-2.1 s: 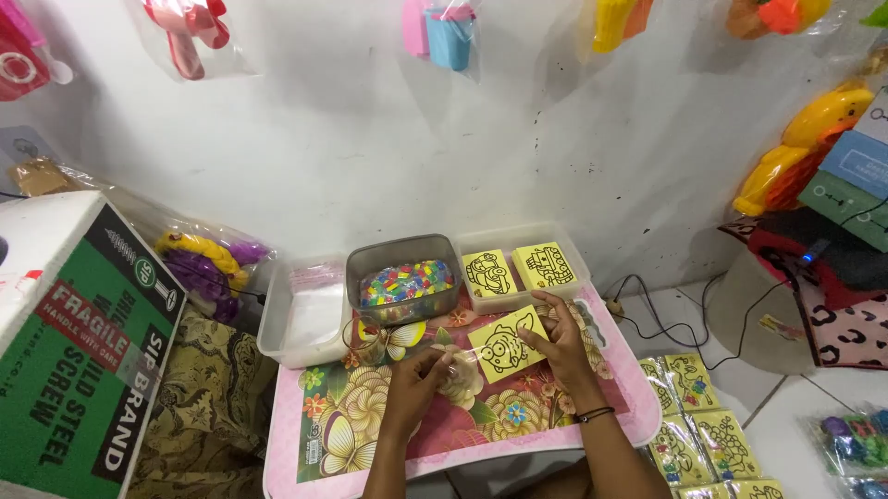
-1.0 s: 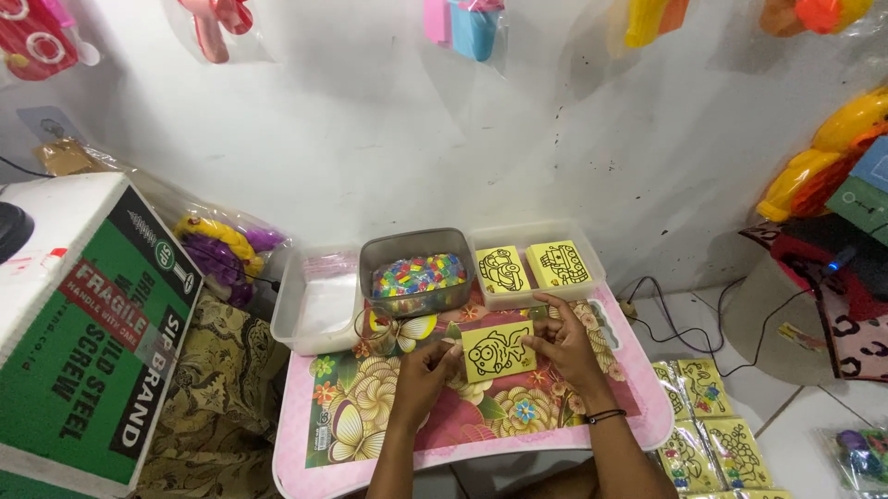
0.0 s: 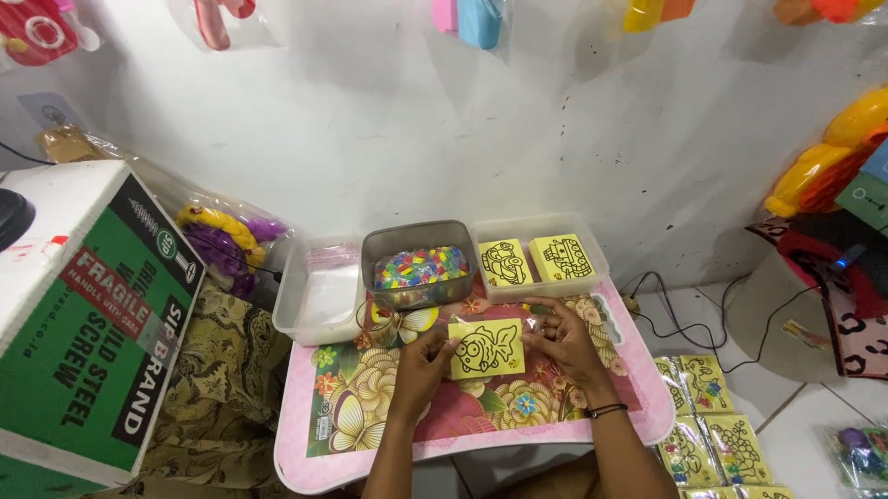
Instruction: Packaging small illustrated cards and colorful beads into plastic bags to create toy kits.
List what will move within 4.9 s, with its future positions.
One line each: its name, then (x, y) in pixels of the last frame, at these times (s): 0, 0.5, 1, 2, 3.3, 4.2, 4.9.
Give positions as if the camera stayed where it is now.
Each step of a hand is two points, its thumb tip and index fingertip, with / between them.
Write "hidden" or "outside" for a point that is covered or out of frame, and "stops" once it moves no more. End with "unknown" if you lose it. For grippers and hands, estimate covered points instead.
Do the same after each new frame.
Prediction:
yellow fish illustration card: (486, 348) (487, 350) (474, 350) (457, 345) (431, 351) (428, 351) (429, 359)
clear plastic bag: (488, 345) (491, 348) (488, 349) (474, 343) (441, 349) (437, 349) (445, 355)
small packet of colorful beads: hidden hidden hidden hidden hidden (480, 257) (512, 350)
left hand: (456, 342)/(460, 347) (457, 344)/(458, 333) (459, 343)/(461, 325) (444, 340)/(446, 320) (413, 342)/(417, 324) (410, 343)/(405, 324) (411, 350)/(411, 329)
right hand: (524, 343)/(526, 299) (519, 348)/(519, 301) (521, 348)/(517, 303) (533, 323)/(533, 300) (446, 248)/(430, 249) (476, 269)/(472, 259) (503, 364)/(499, 340)

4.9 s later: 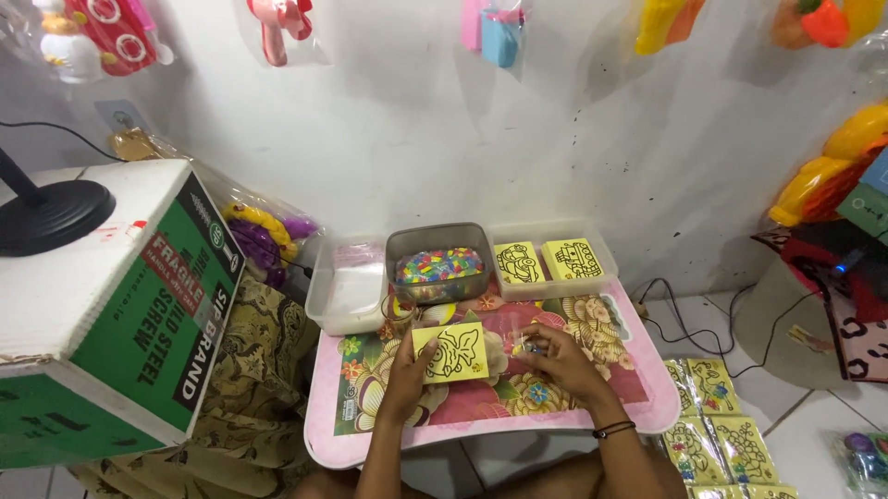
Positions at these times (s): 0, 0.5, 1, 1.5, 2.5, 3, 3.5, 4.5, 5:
small packet of colorful beads: (530, 347) (496, 341) (482, 341) (462, 352) (455, 342) (451, 342) (433, 331) (438, 332) (441, 333)
left hand: (434, 343)/(434, 324) (439, 347)/(440, 331) (437, 345)/(439, 325) (440, 350)/(443, 330) (446, 348)/(455, 349) (442, 346)/(445, 364) (425, 336)/(437, 334) stops
right hand: (521, 359)/(517, 337) (502, 350)/(506, 326) (507, 345)/(505, 318) (473, 355)/(474, 331) (471, 349)/(475, 348) (469, 348)/(476, 351) (526, 313)/(527, 304) (412, 321)/(406, 319) (412, 312)/(409, 314)

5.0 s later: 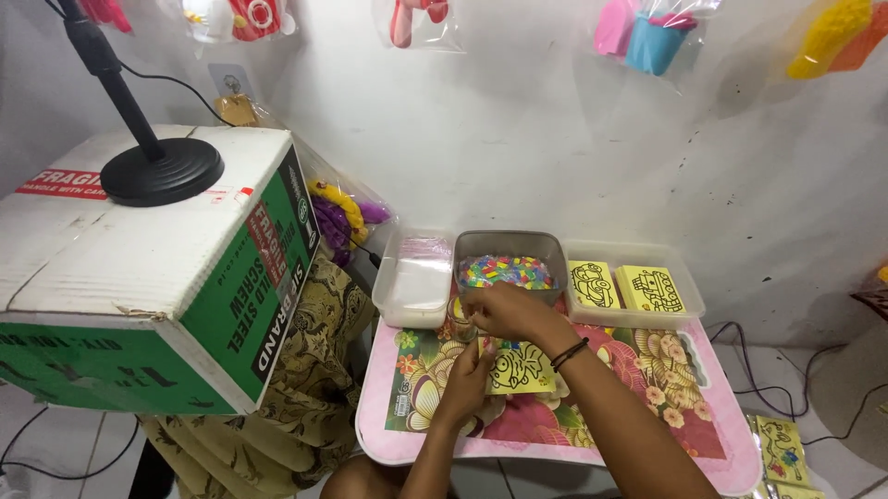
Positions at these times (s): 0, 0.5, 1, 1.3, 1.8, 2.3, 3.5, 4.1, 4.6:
right hand: (480, 318)/(475, 320) (537, 316)/(540, 315) (667, 325)/(667, 325) (634, 364)/(633, 367) (623, 374)/(632, 349) (629, 371)/(628, 360) (637, 373)/(650, 356) (601, 371)/(599, 359) (551, 374)/(555, 368)

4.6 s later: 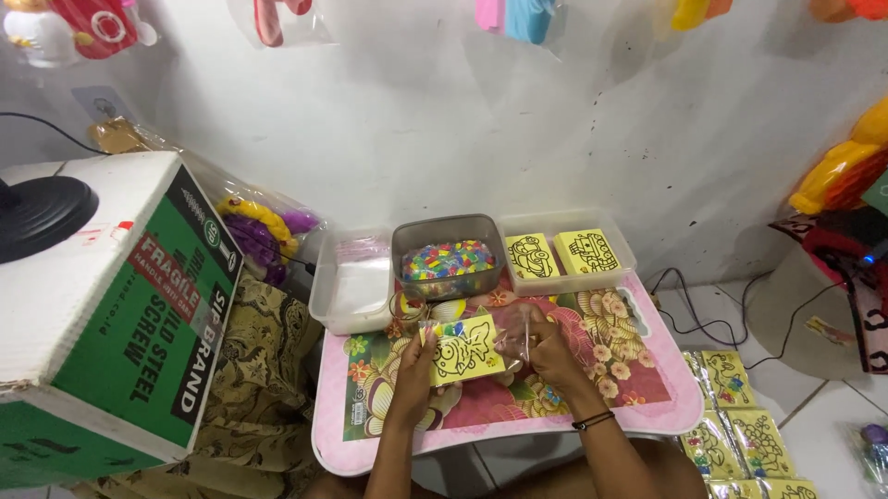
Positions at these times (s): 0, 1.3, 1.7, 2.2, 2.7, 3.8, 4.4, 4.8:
yellow fish illustration card: (463, 349) (463, 351) (457, 340) (492, 346) (488, 373) (487, 375) (488, 381) (493, 376)
clear plastic bag: (477, 345) (475, 348) (471, 336) (495, 339) (488, 364) (487, 368) stops
small packet of colorful beads: (447, 330) (445, 331) (439, 325) (489, 355) (489, 381) stops
left hand: (432, 336)/(445, 336) (457, 357)/(449, 335) (450, 349)/(444, 333) (444, 344)/(461, 332) (463, 359)/(447, 316) (461, 356)/(457, 331) (453, 345)/(455, 348) (447, 345)/(452, 336)
right hand: (499, 349)/(502, 343) (522, 333)/(488, 350) (519, 339)/(521, 295) (526, 339)/(569, 286) (509, 352)/(511, 309) (510, 347)/(504, 336) (506, 349)/(503, 344) (508, 345)/(504, 322)

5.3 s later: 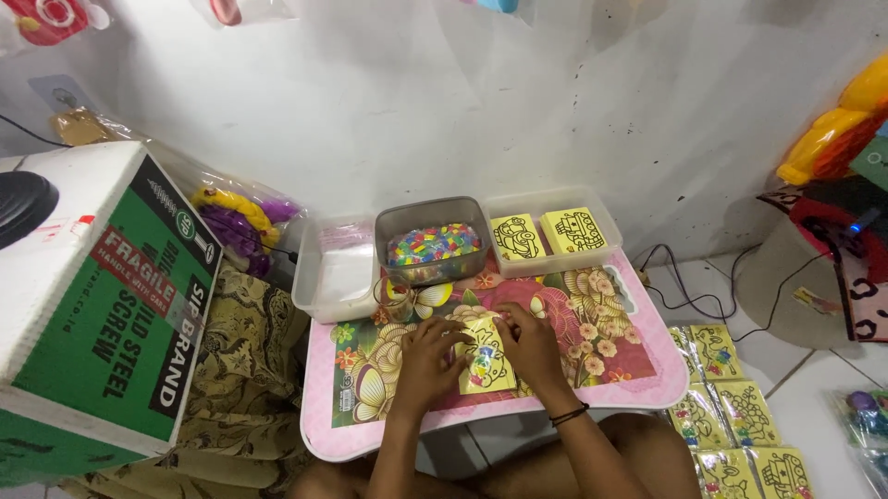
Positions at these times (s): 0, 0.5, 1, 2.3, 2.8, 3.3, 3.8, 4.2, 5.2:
yellow fish illustration card: (484, 356) (473, 346) (471, 342) (472, 362) (478, 362) (497, 342) (661, 355) outside outside
clear plastic bag: (484, 353) (473, 346) (471, 342) (472, 359) (478, 359) (497, 341) (662, 353) outside outside
small packet of colorful beads: (481, 363) hidden hidden (469, 370) (477, 370) (494, 352) (660, 367) outside outside
left hand: (472, 362)/(472, 346) (464, 348)/(464, 333) (465, 345)/(456, 315) (453, 345)/(443, 319) (451, 343)/(445, 318) (450, 339)/(442, 318) (454, 339)/(457, 327) (485, 341)/(486, 333) (417, 339)/(421, 328)
right hand: (497, 324)/(496, 313) (479, 339)/(474, 303) (473, 343)/(474, 312) (496, 338)/(506, 291) (501, 336)/(503, 298) (514, 327)/(524, 295) (679, 342)/(689, 308) outside outside

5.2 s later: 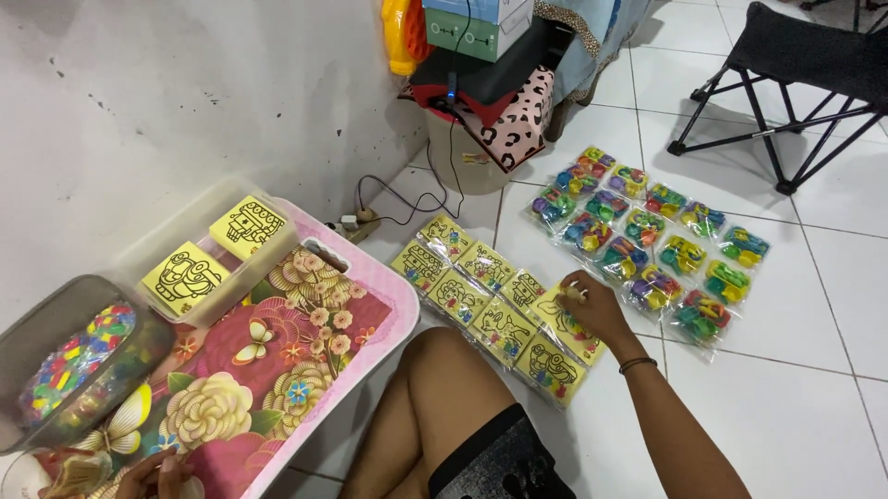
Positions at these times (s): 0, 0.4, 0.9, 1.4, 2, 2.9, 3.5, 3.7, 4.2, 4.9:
left hand: (178, 464)/(181, 445) (174, 461)/(176, 451) (177, 460)/(177, 455) (179, 460)/(176, 454) (177, 459)/(176, 452) (160, 479)/(164, 463) (156, 478)/(163, 464) (148, 480)/(162, 465) outside/(72, 492) outside
right hand: (560, 301)/(562, 290) (545, 355)/(541, 337) (534, 366)/(539, 342) (530, 368)/(536, 341) (540, 359)/(542, 330) (265, 296)/(228, 262) (190, 397)/(210, 392) (186, 399)/(213, 395) (188, 407)/(214, 397) (190, 407)/(213, 395)

